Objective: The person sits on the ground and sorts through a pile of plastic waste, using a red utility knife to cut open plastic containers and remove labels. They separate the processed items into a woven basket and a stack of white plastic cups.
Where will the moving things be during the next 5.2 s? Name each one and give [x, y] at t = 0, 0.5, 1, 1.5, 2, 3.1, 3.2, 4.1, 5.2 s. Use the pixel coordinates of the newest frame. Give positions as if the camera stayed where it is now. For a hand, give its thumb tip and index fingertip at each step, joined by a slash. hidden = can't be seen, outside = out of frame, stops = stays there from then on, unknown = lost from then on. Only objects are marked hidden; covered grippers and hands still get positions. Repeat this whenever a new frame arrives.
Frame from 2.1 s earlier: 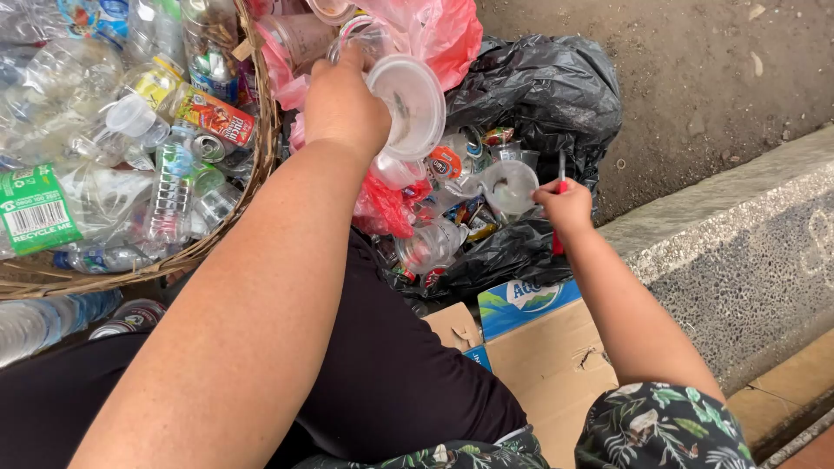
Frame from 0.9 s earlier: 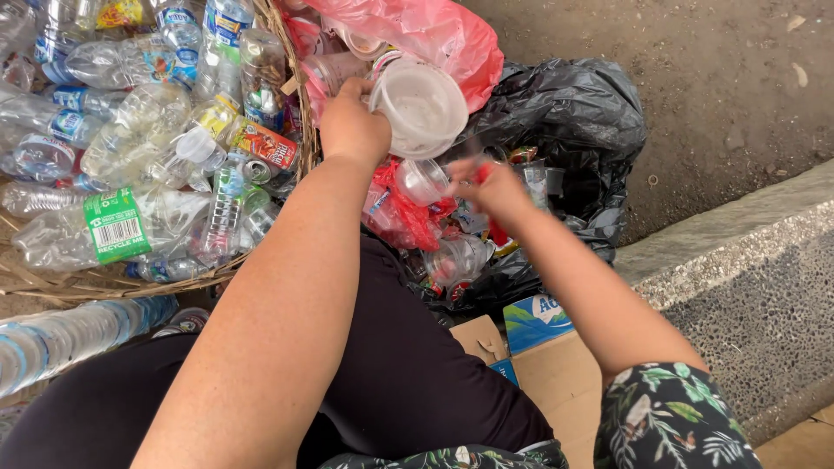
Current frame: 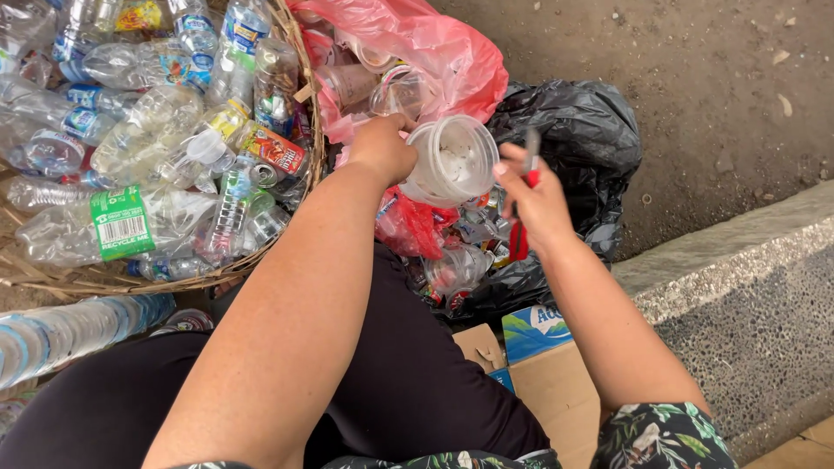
red utility knife: [524, 202] [491, 214] [523, 235] [574, 277] [547, 231] [584, 227] [598, 234] [542, 182] [557, 297]
wide clear plastic tub: [440, 164] [440, 175] [423, 174] [425, 171] [424, 176] [424, 172] [423, 171] [424, 167] [452, 178]
dirty translucent plastic cup: [459, 156] [455, 168] [431, 159] [437, 154] [434, 156] [430, 152] [429, 152] [433, 143] [447, 153]
tall clear plastic cup: hidden hidden hidden hidden hidden [538, 234] [540, 223] [468, 218] [468, 218]
left hand: [405, 151]/[416, 137] [443, 145]/[421, 130] [389, 156]/[393, 133] [386, 157]/[396, 133] [388, 156]/[395, 138] [388, 154]/[391, 135] [387, 154]/[391, 135] [387, 150]/[387, 127] [402, 164]/[408, 144]
right hand: [499, 166]/[506, 151] [479, 174]/[483, 161] [501, 205]/[502, 196] [560, 281]/[579, 292] [565, 246]/[559, 238] [567, 241]/[564, 232] [572, 232]/[572, 223] [533, 191]/[535, 183] [530, 285]/[531, 277]

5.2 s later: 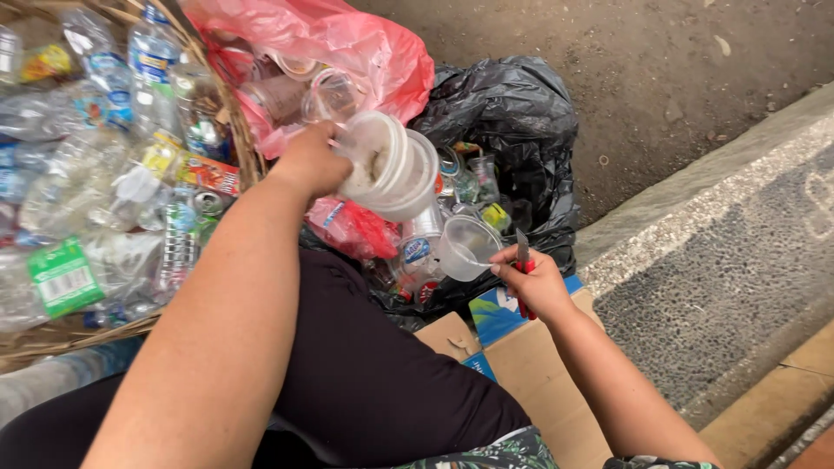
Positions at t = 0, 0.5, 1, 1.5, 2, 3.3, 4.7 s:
red utility knife: [524, 276] [552, 281] [591, 327] [589, 308] [626, 330] [571, 314] [649, 293]
wide clear plastic tub: [397, 176] [432, 219] [549, 305] [565, 318] [551, 309] [590, 310] [568, 286]
dirty translucent plastic cup: [373, 154] [406, 193] [533, 280] [544, 293] [580, 303] [607, 312] [607, 312]
short clear plastic container: [468, 248] [496, 257] [537, 328] [553, 347] stops
left hand: [343, 170]/[348, 149] [373, 196]/[391, 168] [509, 264]/[521, 241] [546, 264]/[515, 272] [499, 275]/[507, 262] [546, 335]/[568, 260] [522, 306]/[544, 230]
right hand: [496, 268]/[496, 260] [521, 277]/[521, 268] [563, 330]/[562, 325] [563, 289]/[562, 282] [603, 296]/[618, 294] [548, 291]/[558, 274] [622, 273]/[625, 263]

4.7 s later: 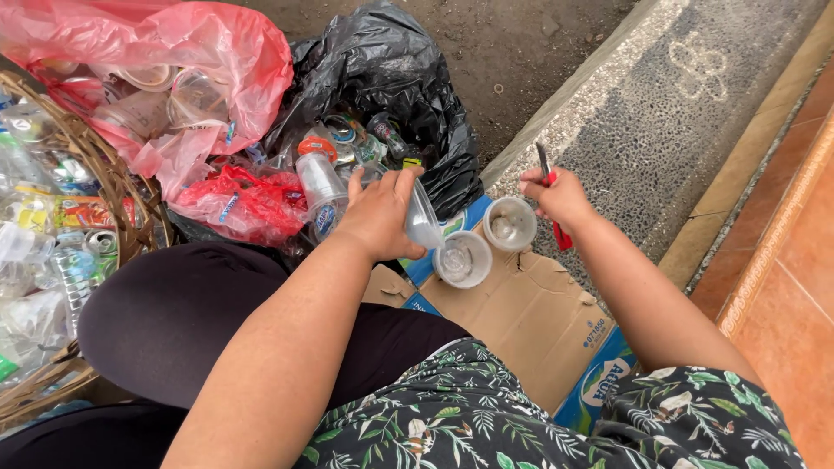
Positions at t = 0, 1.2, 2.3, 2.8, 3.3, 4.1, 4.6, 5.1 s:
red utility knife: [553, 198] [585, 225] [558, 223] [346, 192] [364, 164] [364, 161] [344, 178] [363, 177]
wide clear plastic tub: [417, 215] [554, 181] [544, 181] stops
tall clear plastic cup: [321, 181] [321, 181] hidden [312, 194] [286, 143] [275, 135] [252, 145] [230, 124]
left hand: [422, 251]/[418, 171] [411, 276]/[396, 231] [356, 189]/[355, 163] [240, 186]/[236, 165] [272, 206]/[231, 115] [269, 180]/[227, 139] [213, 143]/[195, 131] [195, 123]/[151, 116]
right hand: [523, 187]/[524, 178] [572, 192]/[576, 194] [528, 210]/[542, 201] [340, 210]/[341, 200] [328, 144]/[332, 139] [334, 131]/[339, 128] [308, 159]/[307, 148] [338, 152]/[333, 141]

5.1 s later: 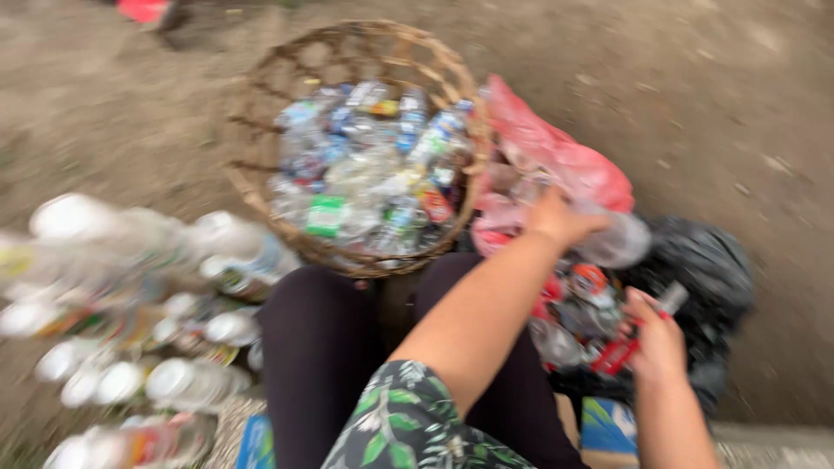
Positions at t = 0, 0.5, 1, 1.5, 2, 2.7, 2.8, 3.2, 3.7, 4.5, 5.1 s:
red utility knife: [636, 332] [598, 269] [595, 256] [599, 262] [613, 300] [561, 320] [565, 321] [627, 334] [647, 290] [646, 298] [665, 268]
tall clear plastic cup: [609, 237] [314, 111] [27, 187] [45, 197] [63, 190] stops
tall clear plastic cup: [527, 347] [527, 347] [527, 347] [527, 347] [527, 347] [527, 347] [527, 332] [574, 319] [612, 244] [629, 240] [618, 216]
left hand: [603, 226]/[566, 201] [286, 141]/[283, 141] [70, 190]/[4, 155] [87, 201]/[28, 167] [81, 176]/[26, 146] [557, 204]/[568, 180] [562, 208]/[571, 184] [616, 238]/[623, 218] [569, 259]/[594, 211] [582, 262]/[604, 214] [592, 230]/[576, 205]
right hand: [635, 302]/[635, 291] [602, 220]/[593, 211] [588, 217]/[578, 208] [588, 234]/[577, 222] [606, 278]/[601, 270] [545, 330]/[553, 333] [552, 329]/[558, 333] [605, 314]/[604, 315] [646, 264]/[644, 266] [645, 264]/[646, 264] [651, 239]/[652, 233]

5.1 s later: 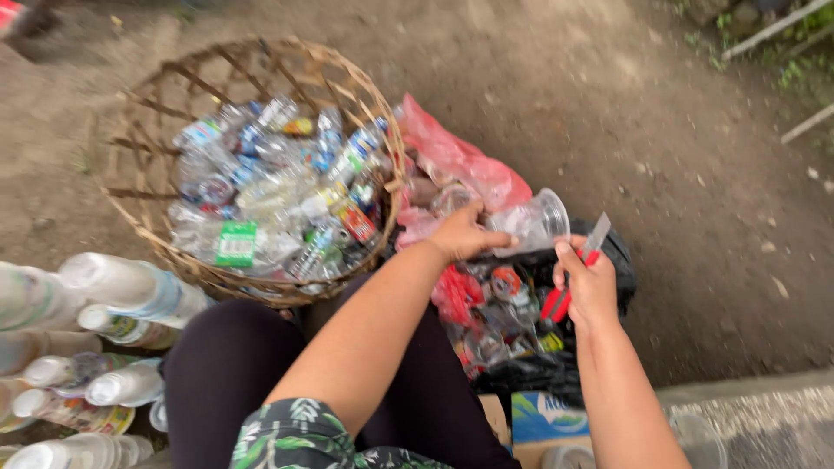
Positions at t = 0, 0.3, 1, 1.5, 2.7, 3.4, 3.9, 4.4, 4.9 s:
red utility knife: [575, 271] [575, 254] [551, 248] [537, 221] [526, 248] [537, 276] [524, 309] [569, 308] [666, 323]
tall clear plastic cup: [530, 224] [526, 208] [322, 125] outside outside hidden hidden hidden hidden
small clear plastic cup: hidden hidden hidden hidden hidden hidden [501, 320] [520, 298] [606, 292]
left hand: [507, 241]/[492, 217] [501, 223]/[487, 202] [277, 161]/[276, 145] outside outside unknown
right hand: [560, 245]/[560, 239] [559, 228]/[558, 223] [539, 221]/[534, 210] [517, 227]/[512, 221] [508, 236]/[505, 232] [517, 254]/[515, 245] [509, 317]/[516, 315] [546, 304]/[547, 297] [636, 314]/[642, 309]

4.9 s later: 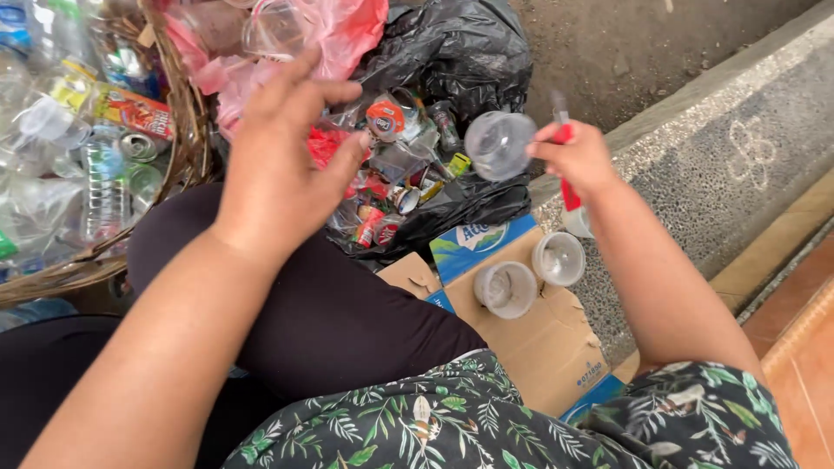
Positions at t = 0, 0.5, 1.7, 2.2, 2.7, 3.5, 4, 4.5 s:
red utility knife: [566, 156] [674, 245] [570, 293] [574, 302] [592, 297] [470, 139] [455, 125] hidden
small clear plastic cup: [499, 145] [619, 219] [520, 285] [520, 301] [561, 253] [548, 252] stops
left hand: [354, 148]/[349, 94] [367, 151]/[366, 111] [370, 153]/[373, 118] [370, 155]/[373, 120] [369, 154]/[370, 121] [371, 102]/[372, 66] [335, 89]/[334, 68] [337, 91]/[335, 69]
right hand: [534, 155]/[540, 147] [650, 233]/[653, 227] [547, 284]/[549, 278] [545, 295]/[547, 292] [578, 273]/[585, 274] [462, 155]/[461, 150] [449, 137]/[454, 141] [471, 203]/[479, 198]

